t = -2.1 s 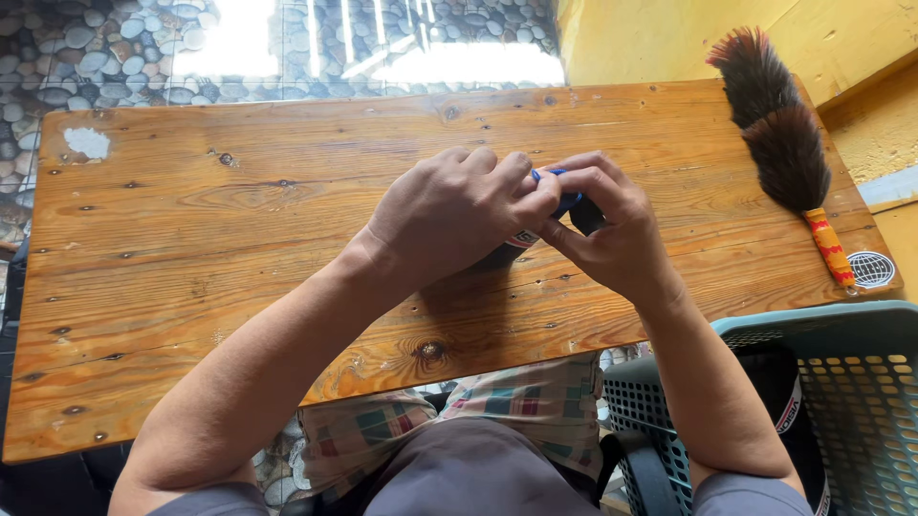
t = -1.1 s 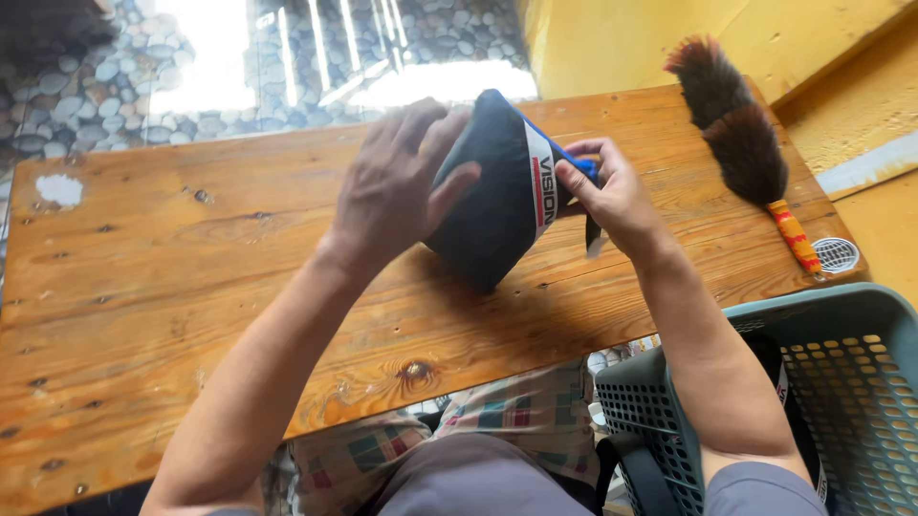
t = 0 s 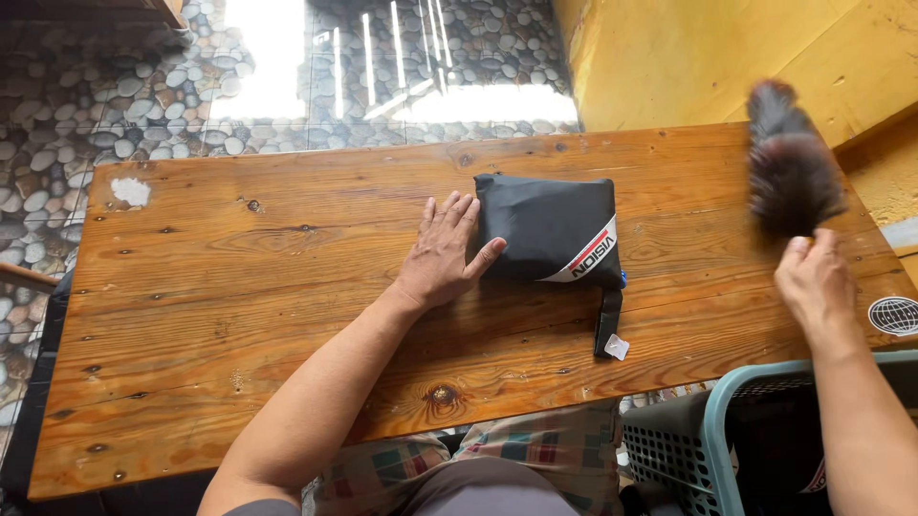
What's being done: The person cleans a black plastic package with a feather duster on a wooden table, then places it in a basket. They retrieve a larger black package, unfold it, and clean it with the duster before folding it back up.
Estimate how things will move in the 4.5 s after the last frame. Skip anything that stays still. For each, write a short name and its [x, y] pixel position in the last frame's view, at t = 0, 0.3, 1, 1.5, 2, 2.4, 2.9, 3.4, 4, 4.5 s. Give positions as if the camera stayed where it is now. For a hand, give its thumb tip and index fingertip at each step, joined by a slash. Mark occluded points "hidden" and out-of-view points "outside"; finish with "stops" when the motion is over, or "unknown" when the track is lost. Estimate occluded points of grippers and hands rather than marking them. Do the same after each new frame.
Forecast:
black VISION pouch: [546, 229] [547, 214] [543, 230] [563, 221] [537, 258] [551, 251] [550, 249] [516, 217] [462, 200] [480, 196]
feather duster with orange handle: [793, 179] [562, 271] [648, 186] [676, 146] [617, 256] [670, 229] [637, 238] [652, 217] [536, 249] [562, 297]
left hand: [500, 245]/[477, 202] [490, 257]/[481, 207] [509, 254]/[477, 218] [519, 265]/[471, 170] [496, 254]/[520, 252] [492, 250]/[512, 249] [481, 240]/[506, 236] [504, 252]/[492, 202] [411, 177]/[434, 173] [397, 152]/[446, 155]
right hand: [802, 236]/[817, 236] [660, 322]/[644, 284] [685, 263]/[682, 253] [642, 221]/[645, 220] [698, 332]/[692, 296] [699, 330]/[709, 296] [696, 341]/[698, 308] [701, 343]/[702, 319] [593, 361]/[587, 309] [626, 342]/[598, 332]

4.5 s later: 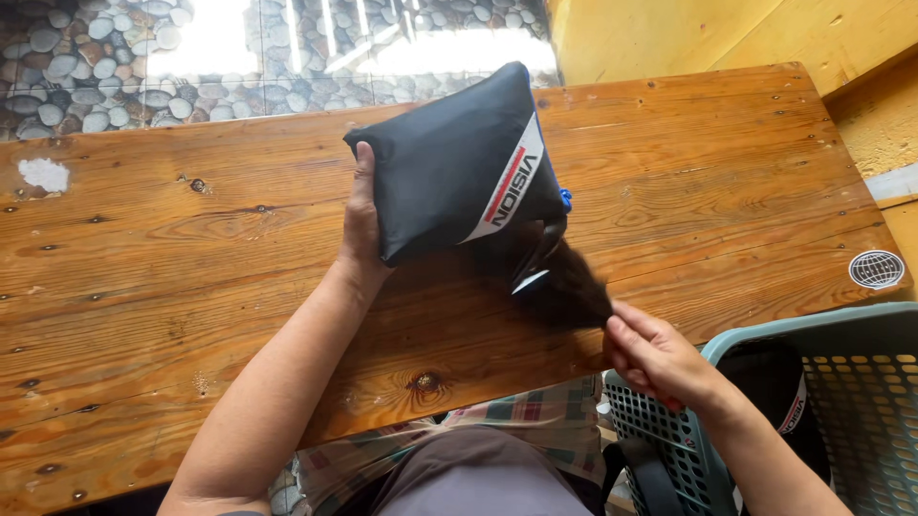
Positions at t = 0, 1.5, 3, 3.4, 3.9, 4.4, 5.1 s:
black VISION pouch: [459, 169] [446, 187] [442, 183] [442, 185] [437, 173] [617, 262] [783, 372]
feather duster with orange handle: [552, 280] [781, 139] stops
left hand: [358, 122]/[417, 121] [406, 151]/[375, 150] [362, 132]/[370, 145] [365, 138]/[370, 151] [410, 147]/[369, 150] [546, 222]/[540, 227] [740, 360]/[710, 355]
right hand: [616, 318]/[587, 308] [503, 171]/[498, 179] [504, 162]/[491, 140] [504, 164]/[490, 144] [502, 153]/[499, 142] [695, 251]/[676, 244] [821, 342]/[796, 338]

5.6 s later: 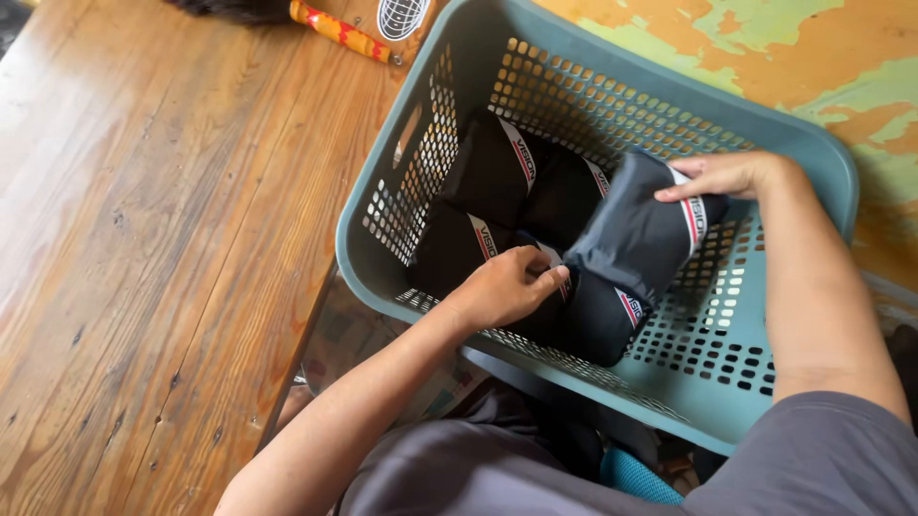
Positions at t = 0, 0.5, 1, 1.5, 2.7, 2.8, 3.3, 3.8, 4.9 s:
left hand: [565, 270]/[552, 270] [569, 266]/[556, 270] [487, 293]/[487, 278] [92, 476]/[72, 456] outside outside outside outside outside
right hand: [660, 196]/[652, 177] [632, 200]/[665, 159] [608, 218]/[637, 170] [270, 183]/[244, 137] outside outside outside outside outside

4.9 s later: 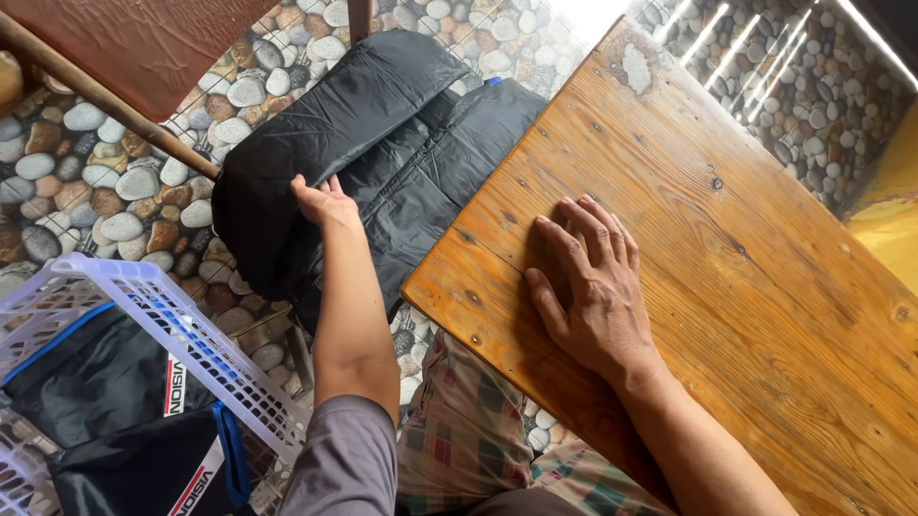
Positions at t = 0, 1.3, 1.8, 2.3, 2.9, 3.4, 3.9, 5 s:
folded black rain suit: [323, 136] hidden outside [816, 359] [864, 397] [847, 389] [861, 403] outside
right hand: [531, 279]/[540, 222] [509, 347]/[595, 214] outside outside outside outside outside outside

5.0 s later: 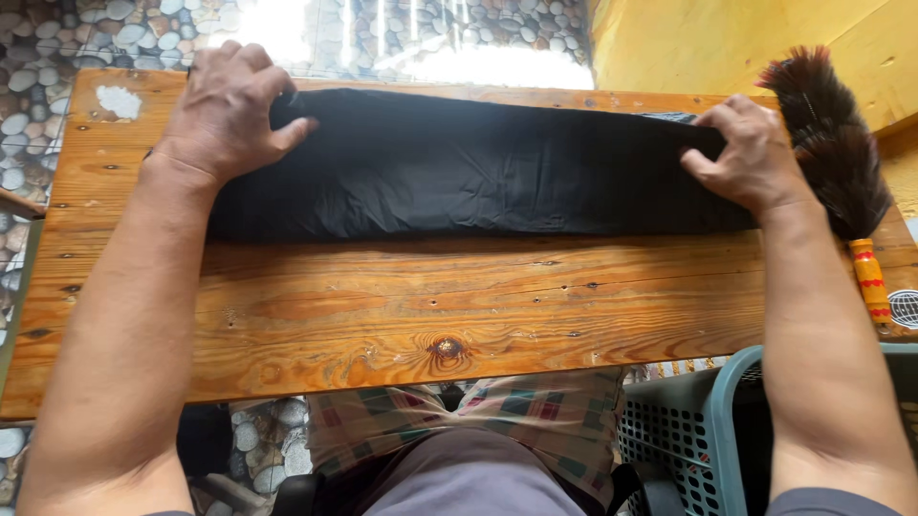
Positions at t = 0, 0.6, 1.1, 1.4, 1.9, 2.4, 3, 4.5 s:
feather duster with orange handle: [835, 169] [835, 169] [835, 169] [835, 169] [835, 169] [758, 199] [363, 289] [645, 256]
folded black rain suit: [488, 165] [464, 230] [459, 237] [458, 225] [477, 212] [471, 206] [505, 212] [470, 216]
left hand: [311, 128]/[281, 95] [310, 390]/[297, 343] [362, 286]/[351, 227] [370, 300]/[358, 221] [296, 289]/[263, 209] [261, 282]/[228, 230] [240, 270]/[218, 225] [241, 265]/[231, 229]
right hand: [687, 155]/[697, 125] [709, 316]/[700, 278] [622, 273]/[627, 211] [610, 291]/[613, 226] unknown

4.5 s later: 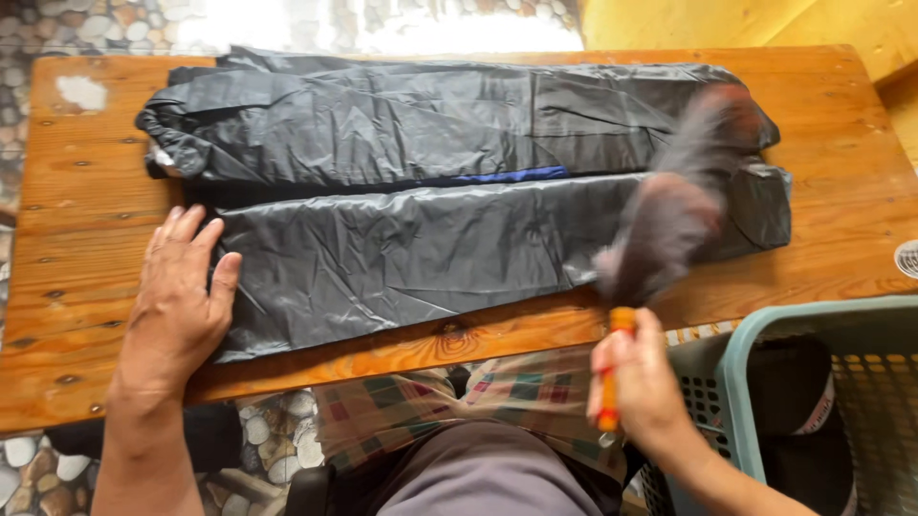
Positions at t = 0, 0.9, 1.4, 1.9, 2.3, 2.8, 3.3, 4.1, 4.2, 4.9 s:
feather duster with orange handle: [671, 215] [379, 273] [593, 230] [707, 188] [664, 176] [510, 214] [369, 253] [752, 204] [701, 215] [594, 255]
folded black rain suit: [466, 193] [484, 191] [468, 194] [472, 194] [454, 191] [441, 191] [457, 186] [454, 187] [462, 187] [465, 190]
left hand: [231, 259]/[216, 222] [239, 120]/[206, 68] [339, 141]/[332, 77] [335, 116]/[315, 96] [345, 294]/[335, 276] [340, 342]/[301, 294] [334, 339]/[296, 303] [339, 346]/[306, 303] [341, 329]/[305, 298] [396, 70]/[378, 47]
right hand: [606, 343]/[603, 342] [510, 387]/[500, 328] [651, 346]/[644, 311] [698, 320]/[696, 298] [690, 320]/[695, 280] [571, 369]/[576, 310] [487, 380]/[472, 320] [689, 323]/[687, 315] [646, 356]/[646, 346] [614, 417]/[594, 365]

